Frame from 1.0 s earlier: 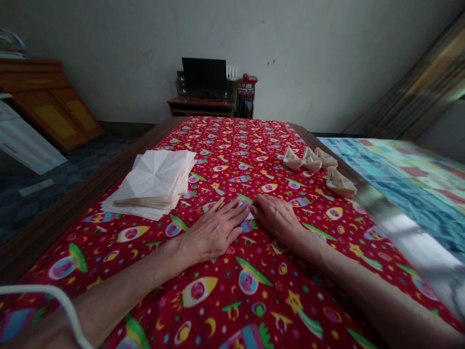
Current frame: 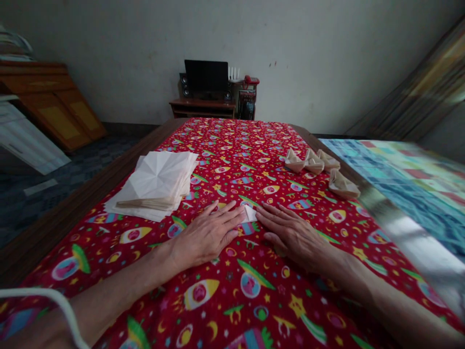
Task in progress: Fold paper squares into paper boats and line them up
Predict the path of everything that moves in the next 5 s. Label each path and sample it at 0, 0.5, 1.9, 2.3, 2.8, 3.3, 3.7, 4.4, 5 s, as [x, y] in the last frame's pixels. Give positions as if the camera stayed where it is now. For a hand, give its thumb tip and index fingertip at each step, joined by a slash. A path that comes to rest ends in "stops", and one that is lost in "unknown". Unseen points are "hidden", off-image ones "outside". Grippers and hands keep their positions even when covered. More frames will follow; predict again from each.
white folded paper boat: [248, 214] [244, 215] [246, 210] [249, 215] [249, 213] [249, 203] [248, 200] [253, 201] [256, 210]
left hand: [238, 234]/[249, 218] [226, 237]/[239, 221] [240, 215]/[240, 216] [238, 214]/[242, 214] [235, 212]/[243, 210] [244, 209]/[240, 189] [249, 205]/[250, 186] [249, 208]/[257, 189] [247, 209]/[255, 200]
right hand: [266, 236]/[251, 214] [263, 235]/[251, 215] [257, 217]/[253, 206] [257, 217]/[255, 219] [261, 218]/[257, 221] [259, 210]/[257, 216] [258, 210]/[253, 210] [260, 207]/[258, 211] [266, 211]/[263, 211]

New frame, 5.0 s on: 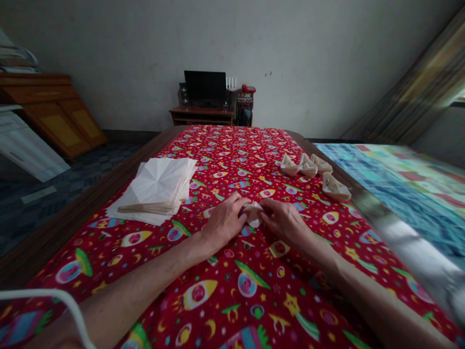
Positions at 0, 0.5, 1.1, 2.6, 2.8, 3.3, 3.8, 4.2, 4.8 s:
left hand: [244, 212]/[252, 204] [244, 214]/[255, 210] [249, 216]/[254, 214] [248, 223]/[252, 217] [245, 224]/[250, 216] [252, 225]/[253, 213] [246, 233]/[254, 221] [244, 234]/[254, 222] [245, 230]/[253, 220]
right hand: [263, 214]/[260, 214] [265, 214]/[257, 213] [263, 216]/[256, 213] [267, 227]/[258, 219] [270, 229]/[258, 219] [269, 224]/[254, 214] [274, 228]/[257, 215] [277, 234]/[259, 218] [278, 235]/[260, 216]

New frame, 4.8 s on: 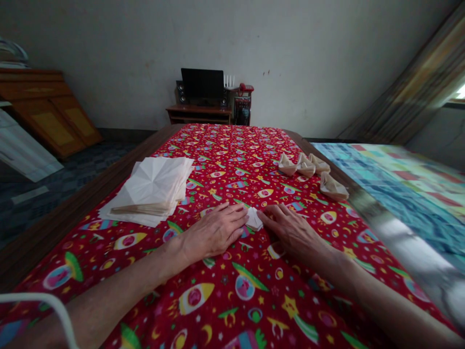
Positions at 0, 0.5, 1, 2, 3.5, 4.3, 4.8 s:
white folded paper boat: [253, 218] [254, 218] [253, 218] [252, 218] [243, 226] stops
left hand: [243, 231]/[252, 221] [242, 234]/[249, 226] [242, 229]/[248, 225] [248, 219]/[248, 195] [236, 234]/[237, 235] [236, 227]/[234, 231] [234, 224]/[229, 230]
right hand: [277, 235]/[258, 217] [275, 238]/[253, 219] [273, 240]/[254, 228] [262, 210]/[261, 220] [258, 239]/[250, 238] [254, 227]/[252, 231] [252, 223]/[256, 227]

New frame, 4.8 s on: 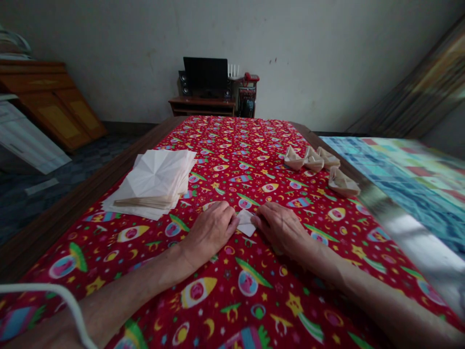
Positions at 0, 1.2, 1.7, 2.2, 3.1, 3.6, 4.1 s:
white folded paper boat: [246, 223] [246, 222] [246, 210] [255, 213] [247, 221] stops
left hand: [237, 219]/[232, 225] [236, 221]/[227, 220] [244, 214]/[235, 222] [240, 212]/[245, 214] [240, 219]/[238, 222] [244, 214]/[234, 218] [241, 212]/[236, 217]
right hand: [256, 218]/[259, 222] [256, 219]/[260, 222] [253, 215]/[255, 223] [246, 224]/[257, 234] [258, 222]/[258, 227] [252, 216]/[260, 222] [254, 213]/[256, 217]

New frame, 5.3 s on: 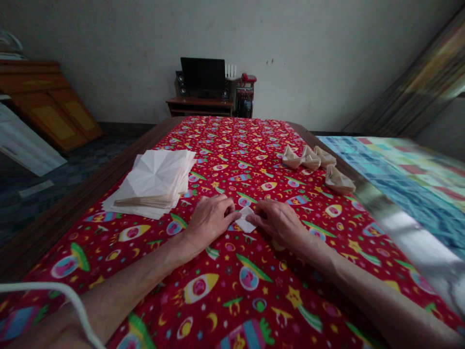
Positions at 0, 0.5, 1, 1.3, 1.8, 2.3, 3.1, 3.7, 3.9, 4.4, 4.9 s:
white folded paper boat: [246, 219] [247, 218] [245, 218] [245, 217] [243, 218] [249, 223] [247, 220] [246, 209] [246, 209] [247, 216] [250, 205]
left hand: [240, 214]/[231, 216] [238, 212]/[232, 213] [234, 201]/[238, 217] [242, 211]/[235, 221] [239, 210]/[234, 221] [248, 214]/[247, 216] [240, 206]/[241, 209] [232, 201]/[231, 205] [230, 202]/[231, 207] [234, 207]/[235, 212] [226, 203]/[227, 207]
right hand: [250, 216]/[257, 218] [255, 220]/[261, 218] [257, 218]/[258, 222] [259, 218]/[256, 222] [258, 222]/[254, 222] [254, 215]/[253, 220] [256, 213]/[255, 220] [261, 208]/[258, 214] [261, 207]/[260, 213] [260, 213]/[258, 217] [274, 197]/[275, 204]

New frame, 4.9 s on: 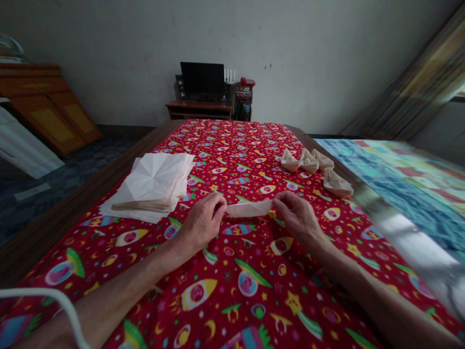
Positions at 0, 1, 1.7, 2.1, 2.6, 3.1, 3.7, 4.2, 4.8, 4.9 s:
left hand: [225, 206]/[225, 211] [236, 231]/[253, 216] [246, 238]/[254, 218] [234, 234]/[244, 219] [221, 235]/[232, 220] [233, 210]/[239, 200] [231, 198]/[224, 177] [247, 209]/[246, 202] [252, 215]/[250, 212] [251, 215]/[250, 209]
right hand: [273, 200]/[274, 208] [269, 210]/[269, 212] [253, 239]/[241, 218] [258, 246]/[251, 220] [271, 244]/[259, 225] [261, 218]/[256, 213] [258, 216]/[269, 223] [252, 226]/[249, 224] [248, 226]/[247, 223] [248, 226]/[248, 224]

